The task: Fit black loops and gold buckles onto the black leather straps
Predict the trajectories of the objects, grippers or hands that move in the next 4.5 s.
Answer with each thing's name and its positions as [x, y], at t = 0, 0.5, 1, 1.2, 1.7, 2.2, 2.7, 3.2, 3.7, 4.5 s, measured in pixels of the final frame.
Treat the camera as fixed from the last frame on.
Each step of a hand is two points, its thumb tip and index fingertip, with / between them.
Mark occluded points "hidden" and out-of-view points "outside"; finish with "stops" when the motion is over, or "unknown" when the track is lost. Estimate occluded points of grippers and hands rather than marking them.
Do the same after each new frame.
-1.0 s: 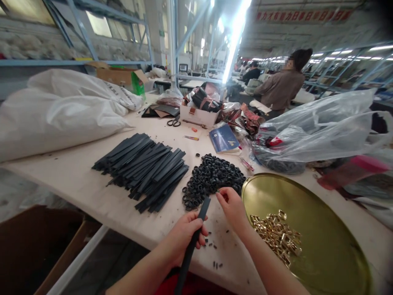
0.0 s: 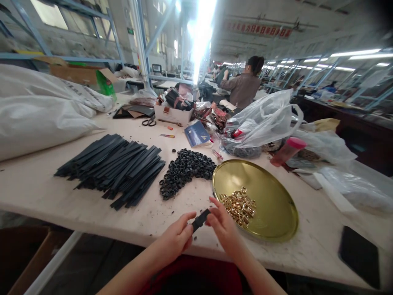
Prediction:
black leather strap: [196, 225] [184, 235] [186, 237] [192, 220] [189, 223] [185, 228] [192, 230] [195, 230] [191, 230] [180, 203]
small black loop: [203, 216] [194, 208] [194, 216] hidden hidden hidden hidden hidden hidden hidden
gold buckle: hidden hidden [213, 211] [208, 214] [203, 219] [199, 220] [194, 227] [194, 230] [189, 231] hidden
left hand: [193, 225]/[197, 215] [193, 227]/[195, 205] [194, 218]/[200, 215] [194, 220]/[197, 226] [195, 221]/[196, 228] [188, 227]/[188, 237] [198, 231]/[197, 238] [197, 231]/[197, 238] [194, 232]/[191, 241] [182, 202]/[182, 208]
right hand: [210, 213]/[209, 198] [226, 197]/[229, 201] [212, 208]/[214, 212] [207, 214]/[208, 214] [198, 219]/[201, 220] [203, 215]/[199, 219] [198, 224]/[199, 232] [201, 219]/[202, 233] [195, 228]/[198, 231] [200, 177]/[196, 180]

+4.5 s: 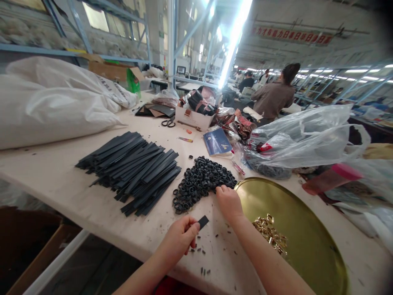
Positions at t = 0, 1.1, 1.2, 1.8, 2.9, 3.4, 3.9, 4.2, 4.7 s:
black leather strap: [198, 226] [207, 254] [205, 253] [203, 259] [207, 283] [189, 252] [170, 252] stops
black leather strap: hidden hidden hidden hidden hidden hidden [188, 205] [183, 261] [188, 275]
gold buckle: hidden [206, 251] [205, 250] [221, 251] hidden hidden [223, 251] stops
small black loop: hidden [216, 261] [216, 260] [215, 266] [218, 290] [212, 253] [216, 250] stops
left hand: [199, 224]/[198, 231] [208, 259]/[206, 247] [208, 257]/[203, 248] [216, 271]/[212, 266] [212, 292]/[211, 277] [172, 199]/[172, 196] [181, 214]/[179, 208] [196, 242]/[198, 241] [200, 259]/[206, 244]
right hand: [219, 194]/[214, 196] [233, 247]/[224, 265] [230, 247]/[222, 261] [217, 259]/[218, 268] [221, 278]/[215, 284] [215, 242]/[212, 244] [224, 210]/[219, 204] [215, 199]/[212, 199] [221, 217]/[215, 213]

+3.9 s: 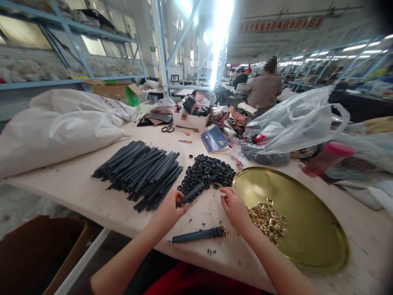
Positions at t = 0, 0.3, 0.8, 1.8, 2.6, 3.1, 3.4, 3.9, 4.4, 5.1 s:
black leather strap: [190, 195] [188, 239] [193, 248] [203, 256] [214, 232] [212, 228] [217, 232] [217, 227] [210, 212] [200, 229]
small black loop: hidden hidden [219, 204] [219, 221] [220, 227] [216, 224] [220, 229] [217, 227] hidden hidden
left hand: [185, 203]/[183, 199] [198, 223]/[200, 222] [202, 235]/[207, 224] [213, 233]/[216, 239] [210, 235]/[212, 240] [214, 229]/[214, 246] [218, 232]/[220, 246] [213, 229]/[208, 213] [210, 218]/[209, 222] [214, 226]/[210, 231]
right hand: [223, 197]/[219, 193] [215, 189]/[213, 190] [219, 201]/[215, 200] [223, 213]/[217, 209] [220, 217]/[218, 201] [220, 217]/[213, 211] [223, 226]/[217, 222] [220, 227]/[218, 212] [245, 205]/[246, 204] [215, 229]/[213, 230]

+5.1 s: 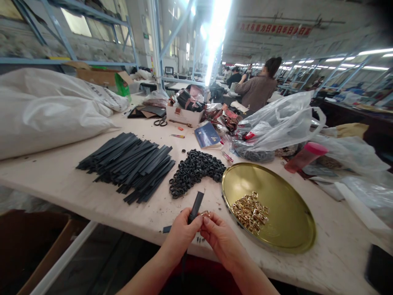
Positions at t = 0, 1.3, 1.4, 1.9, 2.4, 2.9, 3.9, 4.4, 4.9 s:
black leather strap: [191, 219] [203, 223] [202, 222] [199, 223] [191, 212] [180, 204] [200, 222] [198, 222] [195, 222]
gold buckle: [206, 214] [200, 224] [201, 226] [196, 222] [185, 208] hidden hidden [198, 218] [207, 214]
small black loop: hidden hidden hidden hidden hidden [198, 191] [204, 220] stops
left hand: [204, 216]/[200, 221] [201, 228]/[199, 237] [202, 226]/[200, 235] [201, 224]/[198, 236] [196, 215]/[187, 218] [183, 203]/[183, 209] [204, 224]/[202, 234] [197, 222]/[195, 216] [201, 225]/[199, 226]
right hand: [205, 218]/[203, 219] [205, 222]/[203, 227] [206, 219]/[203, 227] [202, 227]/[201, 228] [191, 212]/[192, 216] [197, 193]/[197, 196] [205, 219]/[203, 219] [209, 212]/[203, 218] [206, 213]/[209, 223]

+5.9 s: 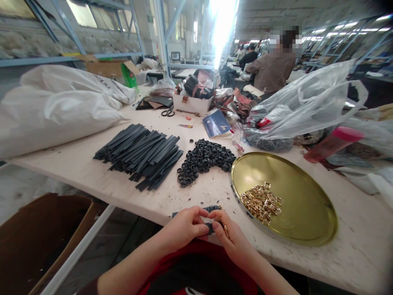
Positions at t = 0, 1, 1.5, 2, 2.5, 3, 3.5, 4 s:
black leather strap: [207, 229] [183, 205] [187, 206] stops
black leather strap: hidden hidden hidden [188, 215] [186, 224] [199, 212] [207, 207] [210, 198]
gold buckle: [225, 229] [208, 197] [211, 198] [215, 199] hidden hidden hidden hidden
small black loop: [212, 228] [211, 210] [210, 202] [210, 202] hidden hidden hidden hidden
small black loop: hidden hidden hidden hidden [207, 193] [212, 205] [214, 204] hidden
left hand: [208, 230]/[210, 218] [180, 173]/[176, 176] [164, 152]/[161, 152] [200, 193]/[204, 190] [204, 199]/[206, 207] [210, 216]/[213, 210] [210, 207]/[208, 216] [219, 198]/[218, 202]
right hand: [214, 223]/[207, 219] [203, 199]/[204, 204] [216, 191]/[214, 192] [223, 166]/[222, 167] [210, 187]/[205, 193] [211, 204]/[213, 208] [245, 200]/[245, 201] [226, 193]/[226, 190]

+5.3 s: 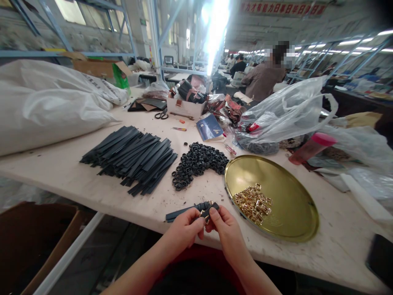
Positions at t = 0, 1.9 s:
black leather strap: [204, 214] [199, 202]
gold buckle: [207, 219] [206, 196]
left hand: [206, 218]/[205, 225] [197, 199]/[197, 203]
right hand: [211, 208]/[208, 217] [205, 200]/[202, 202]

